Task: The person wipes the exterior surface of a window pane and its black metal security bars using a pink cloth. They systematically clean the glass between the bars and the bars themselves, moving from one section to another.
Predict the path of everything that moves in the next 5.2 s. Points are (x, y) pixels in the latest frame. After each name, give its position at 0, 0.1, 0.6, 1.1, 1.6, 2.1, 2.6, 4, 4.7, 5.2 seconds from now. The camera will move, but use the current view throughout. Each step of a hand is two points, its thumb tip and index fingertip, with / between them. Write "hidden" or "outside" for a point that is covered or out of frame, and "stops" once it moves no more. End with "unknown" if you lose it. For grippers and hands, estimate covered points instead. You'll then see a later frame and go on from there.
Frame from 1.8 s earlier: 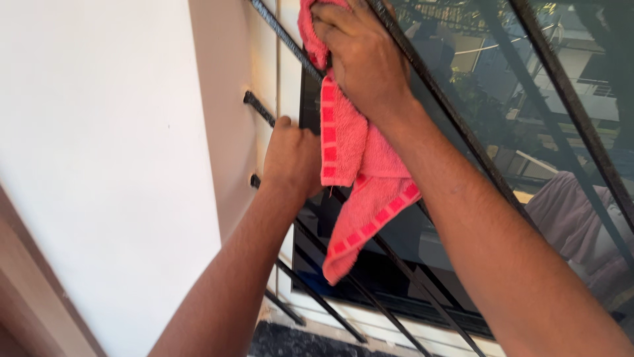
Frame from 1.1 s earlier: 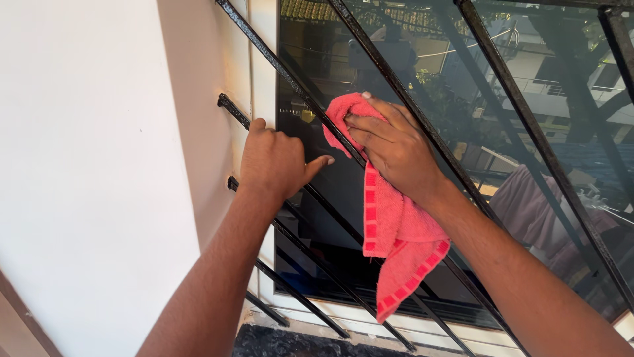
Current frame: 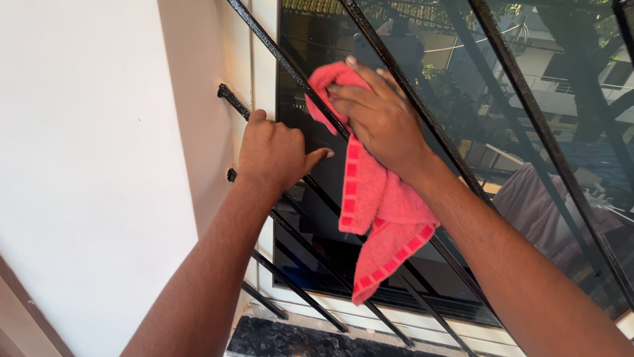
pink cloth: (373, 184) (381, 197) (376, 182) (344, 149) (393, 209) (366, 171) (385, 187) (462, 269) (437, 240) (458, 260)
left hand: (329, 157)/(281, 164) (327, 158)/(279, 168) (331, 154)/(285, 162) (314, 156)/(284, 163) (325, 154)/(279, 161) (329, 154)/(287, 160) (333, 151)/(295, 159) (375, 186)/(322, 203) (368, 186)/(315, 210) (370, 187)/(335, 191)
right hand: (351, 112)/(336, 104) (361, 124)/(347, 117) (350, 102)/(331, 90) (321, 61)/(304, 46) (373, 142)/(360, 128) (345, 91)/(327, 75) (370, 114)/(357, 96) (448, 218)/(446, 196) (427, 187)/(415, 166) (441, 208)/(431, 181)

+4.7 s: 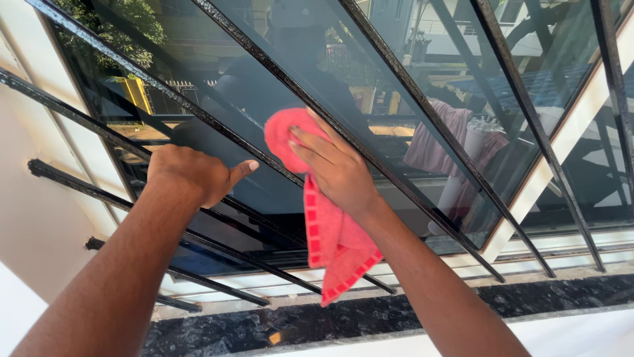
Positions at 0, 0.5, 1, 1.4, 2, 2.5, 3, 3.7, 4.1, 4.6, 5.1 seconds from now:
pink cloth: (327, 213) (354, 228) (343, 212) (347, 211) (328, 205) (344, 221) (328, 212) (354, 221) (332, 218) (333, 213) (362, 234)
left hand: (254, 167)/(203, 203) (258, 168)/(222, 179) (249, 175)/(267, 111) (271, 156)/(277, 84) (259, 160)/(270, 95) (257, 165)/(269, 98) (258, 162)/(269, 94) (261, 157)/(270, 91) (259, 165)/(270, 97) (257, 165)/(267, 98) (259, 160)/(268, 92)
right hand: (312, 160)/(292, 139) (335, 179)/(318, 152) (304, 168)/(302, 134) (317, 164)/(311, 136) (299, 145)/(291, 120) (322, 177)/(315, 158) (300, 155)/(290, 132) (330, 181)/(319, 156) (309, 169)/(298, 143) (304, 162)/(298, 128) (334, 184)/(326, 161)

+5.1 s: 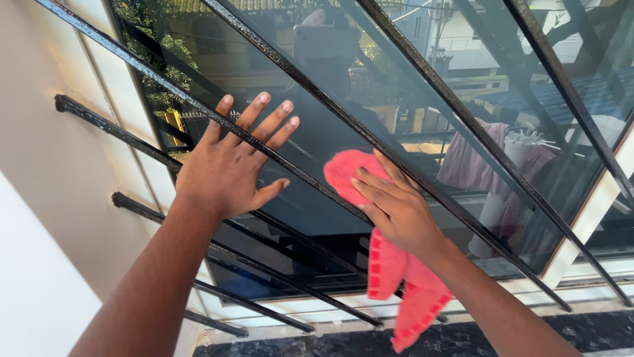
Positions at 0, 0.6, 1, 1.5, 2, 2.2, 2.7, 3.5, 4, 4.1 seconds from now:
pink cloth: (392, 254) (354, 228) (414, 258) (415, 260) (449, 287) (443, 286) (394, 258) (399, 259) (368, 235) (353, 225)
left hand: (287, 182)/(293, 117) (290, 181)/(296, 113) (284, 175)/(293, 111) (284, 175)/(294, 109) (286, 175)/(298, 112) (283, 176)/(294, 112) (281, 182)/(293, 118) (283, 180)/(293, 116) (285, 182)/(293, 117) (286, 182)/(279, 116)
right hand: (361, 203)/(352, 180) (332, 166)/(308, 147) (383, 208)/(359, 192) (372, 192)/(360, 177) (419, 241)/(406, 229) (407, 236)/(392, 217) (355, 198)/(343, 188) (355, 193)/(339, 181) (315, 166)/(301, 156) (296, 154)/(284, 145)

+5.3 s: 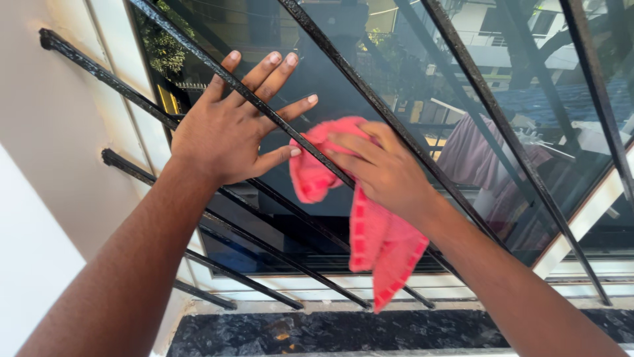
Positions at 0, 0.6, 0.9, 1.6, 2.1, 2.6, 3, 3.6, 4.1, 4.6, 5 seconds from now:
pink cloth: (369, 208) (364, 206) (356, 194) (393, 219) (372, 197) (380, 208) (376, 206) (368, 195) (400, 226) (375, 203) (384, 210)
right hand: (356, 166)/(328, 150) (333, 154)/(328, 134) (329, 135)/(321, 123) (370, 181)/(364, 169) (341, 146)/(327, 127) (366, 161)/(353, 147) (359, 154)/(349, 144) (336, 141)/(326, 127) (381, 178)/(372, 171) (355, 154)/(344, 143) (367, 162)/(359, 154)

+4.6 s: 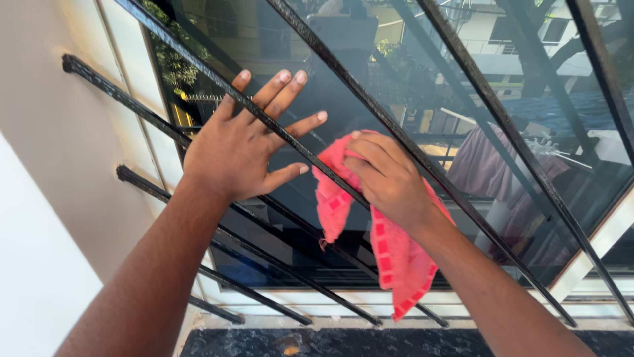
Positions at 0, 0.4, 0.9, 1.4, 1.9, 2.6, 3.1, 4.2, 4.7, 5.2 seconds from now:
pink cloth: (381, 218) (391, 225) (388, 217) (376, 206) (367, 198) (360, 194) (369, 213) (374, 197) (420, 235) (379, 204)
left hand: (308, 171)/(328, 113) (305, 164)/(327, 107) (306, 162)/(324, 104) (306, 159)/(322, 102) (303, 164)/(322, 102) (296, 163)/(309, 103) (299, 166)/(316, 103) (297, 154)/(313, 97) (295, 158)/(314, 101) (297, 156)/(318, 101)
right hand: (361, 168)/(350, 158) (373, 176)/(365, 168) (360, 169)/(351, 155) (344, 145)/(327, 125) (335, 139)/(334, 134) (354, 150)/(325, 130) (362, 183)/(358, 168) (339, 144)/(333, 136) (399, 204)/(386, 195) (353, 164)/(344, 156)

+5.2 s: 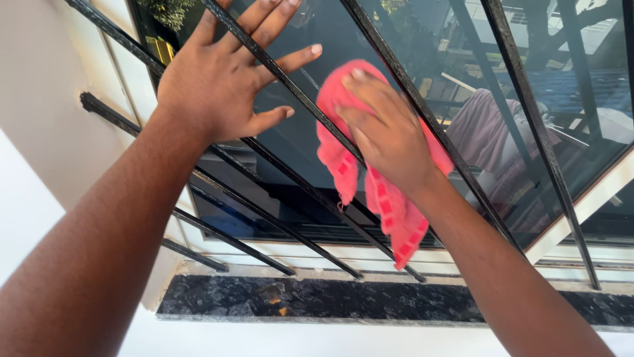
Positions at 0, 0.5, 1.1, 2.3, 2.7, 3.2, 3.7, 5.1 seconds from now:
pink cloth: (374, 167) (426, 211) (382, 179) (406, 216) (364, 162) (408, 214) (367, 178) (372, 188)
right hand: (350, 123)/(341, 113) (412, 176)/(402, 169) (369, 138)/(356, 131) (400, 171)/(398, 171) (338, 101)/(332, 95) (399, 167)/(398, 164) (341, 122)/(336, 93) (309, 121)/(328, 118)

